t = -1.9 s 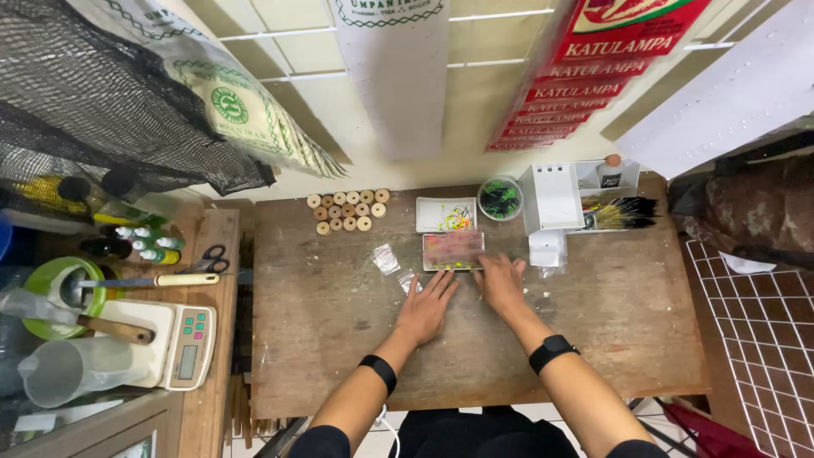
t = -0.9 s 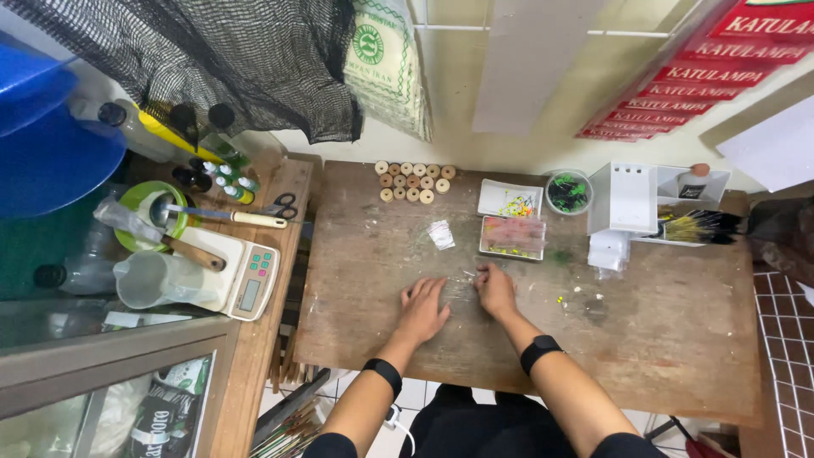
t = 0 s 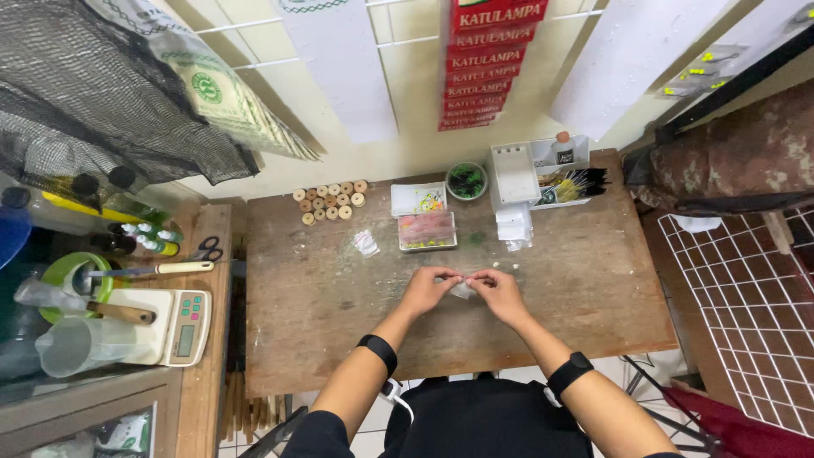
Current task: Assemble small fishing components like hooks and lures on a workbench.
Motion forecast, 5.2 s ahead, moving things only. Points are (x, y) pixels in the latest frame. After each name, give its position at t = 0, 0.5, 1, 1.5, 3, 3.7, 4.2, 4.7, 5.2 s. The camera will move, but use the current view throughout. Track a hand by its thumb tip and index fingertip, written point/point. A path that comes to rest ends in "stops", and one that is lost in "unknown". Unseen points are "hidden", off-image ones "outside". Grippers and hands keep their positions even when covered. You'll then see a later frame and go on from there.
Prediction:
small clear zip bag: (462, 289) (502, 290) (510, 305) (512, 297) (508, 306) (509, 313) (505, 315) (505, 305) (497, 313)
left hand: (459, 280)/(458, 275) (499, 292)/(493, 290) (505, 305)/(504, 300) (505, 300)/(505, 298) (501, 304)/(501, 303) (505, 316)/(502, 315) (498, 316)/(496, 315) (505, 307)/(503, 296) (504, 324)/(501, 307)
right hand: (470, 283)/(471, 280) (509, 289)/(508, 281) (518, 299)/(511, 289) (517, 295)/(514, 288) (520, 305)/(514, 303) (522, 315)/(514, 311) (515, 316)/(512, 311) (515, 306)/(510, 302) (515, 319)/(508, 313)

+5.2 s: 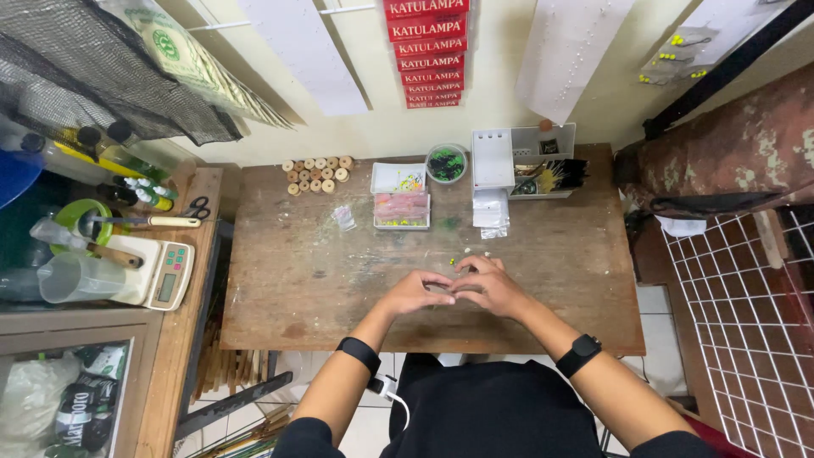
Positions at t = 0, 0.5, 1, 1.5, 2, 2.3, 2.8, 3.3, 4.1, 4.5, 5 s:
small clear zip bag: (443, 290) (440, 292) (428, 277) (423, 279) (435, 275) (442, 277) stops
left hand: (451, 302)/(454, 288) (451, 310)/(446, 293) (437, 288)/(431, 272) (432, 289)/(424, 273) (442, 284)/(434, 267) (452, 287)/(447, 269) (451, 288)/(444, 271) (455, 289)/(449, 270) (454, 289)/(446, 268) stops
right hand: (460, 298)/(453, 291) (460, 302)/(453, 298) (457, 270)/(458, 265) (449, 269)/(451, 266) (453, 272)/(454, 268) (459, 281)/(458, 274) (469, 271)/(467, 263) (470, 281)/(467, 273) (459, 273)/(459, 270) stops

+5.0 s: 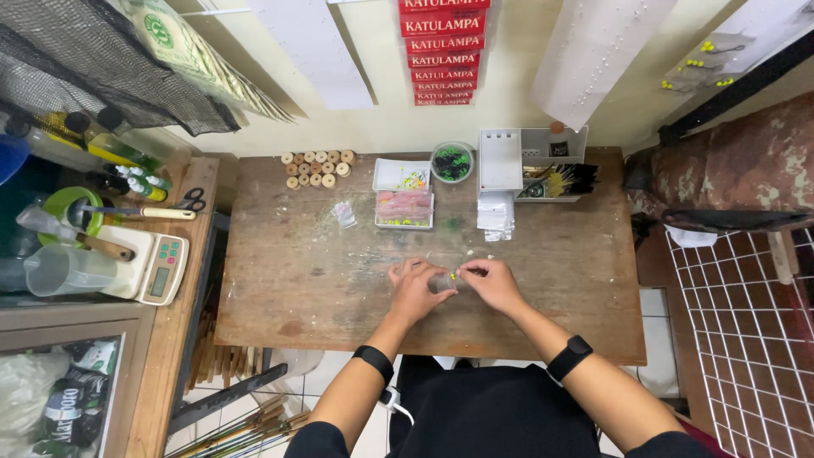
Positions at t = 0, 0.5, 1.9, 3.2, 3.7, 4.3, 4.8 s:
small clear zip bag: (444, 281) (439, 281) (466, 280) (448, 278) (440, 283) stops
yellow bead hook rig: (453, 276) (466, 260) hidden hidden hidden hidden hidden
left hand: (454, 295)/(444, 274) (451, 295)/(442, 274) (469, 283)/(472, 276) (458, 268)/(455, 254) (442, 299)/(443, 270) (444, 299)/(439, 273) (446, 292)/(441, 275)
right hand: (461, 274)/(460, 270) (469, 271)/(471, 267) (479, 283)/(481, 280) (467, 269)/(466, 264) (469, 274)/(471, 270) (474, 281)/(476, 279) (475, 278)/(476, 274)

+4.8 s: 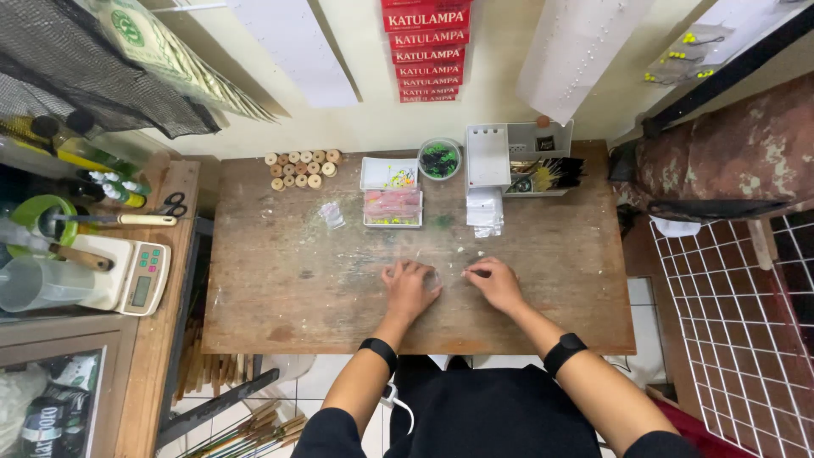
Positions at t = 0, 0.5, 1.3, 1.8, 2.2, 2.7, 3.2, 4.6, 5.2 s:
small clear zip bag: (431, 280) (441, 265) (440, 264) (438, 265) (433, 265) (407, 273) (401, 269) stops
yellow bead hook rig: hidden (455, 253) (451, 257) (442, 265) (436, 268) (403, 276) hidden (381, 258) (381, 258)
left hand: (438, 290)/(432, 272) (452, 274)/(441, 256) (452, 270)/(442, 255) (451, 272)/(439, 255) (447, 272)/(435, 256) (415, 283)/(406, 263) (397, 265)/(391, 239) (367, 217)/(363, 187) (369, 213)/(366, 184)
right hand: (466, 274)/(467, 271) (459, 254)/(462, 250) (455, 261)/(457, 255) (457, 268)/(455, 260) (450, 274)/(447, 260) (441, 277)/(439, 264) (417, 255)/(415, 243) (394, 176)/(397, 175) (384, 180)/(391, 178)

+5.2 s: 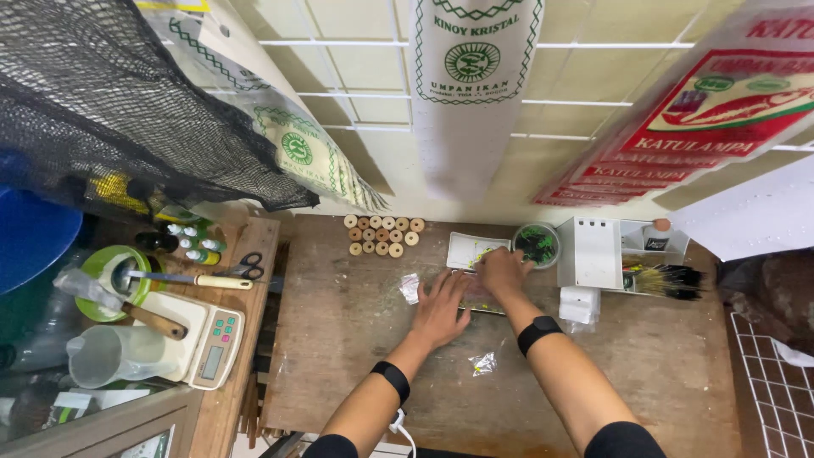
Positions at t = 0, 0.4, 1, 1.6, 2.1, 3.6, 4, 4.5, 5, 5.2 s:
yellow bead hook rig: hidden hidden hidden hidden hidden (537, 340) (546, 363) (559, 371) (563, 376) (565, 379)
left hand: (468, 312)/(467, 279) (468, 313)/(467, 277) (469, 309)/(466, 275) (470, 307)/(465, 273) (471, 310)/(467, 275) (512, 393)/(515, 360) (522, 409)/(525, 376) (548, 389)/(553, 371) stops
right hand: (477, 267)/(483, 264) (483, 257)/(485, 256) (474, 267)/(478, 264) (484, 263)/(480, 263) (477, 270)/(470, 267) (541, 339)/(539, 334) (586, 380)/(585, 369) (567, 378)/(564, 368) (567, 372)/(567, 366) (605, 362)/(606, 357)

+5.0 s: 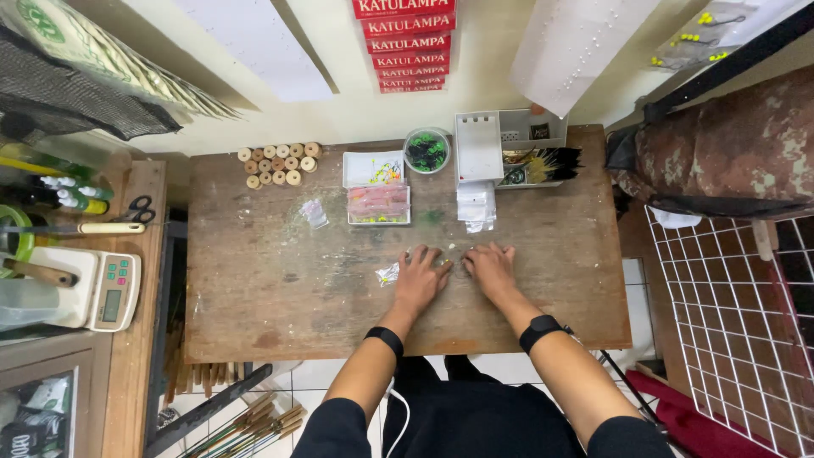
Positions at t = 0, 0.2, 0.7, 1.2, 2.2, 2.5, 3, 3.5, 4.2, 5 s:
small clear zip bag: (387, 274) (387, 274) (387, 274) hidden hidden hidden (394, 272) (401, 271) (426, 269) (428, 271)
yellow bead hook rig: (387, 277) (387, 277) (387, 277) hidden hidden hidden hidden (397, 275) (412, 275) (431, 275)
yellow bead hook rig: (453, 262) (453, 263) (452, 265) (447, 277) hidden hidden hidden hidden (434, 270) (434, 275)
left hand: (445, 278)/(450, 263) (446, 276)/(449, 262) (470, 273)/(467, 244) (437, 273)/(436, 265) (432, 270)/(432, 263) (422, 273)/(420, 253) (398, 286)/(390, 263) (412, 278)/(403, 261) (441, 276)/(431, 260) (445, 277)/(434, 263)
right hand: (465, 262)/(467, 258) (497, 246)/(499, 242) (487, 257)/(488, 251) (478, 251)/(477, 246) (442, 267)/(440, 263) (437, 264)/(436, 260) (420, 261)/(421, 257) (429, 262)/(433, 257) (444, 266)/(444, 264) (452, 273)/(448, 268)

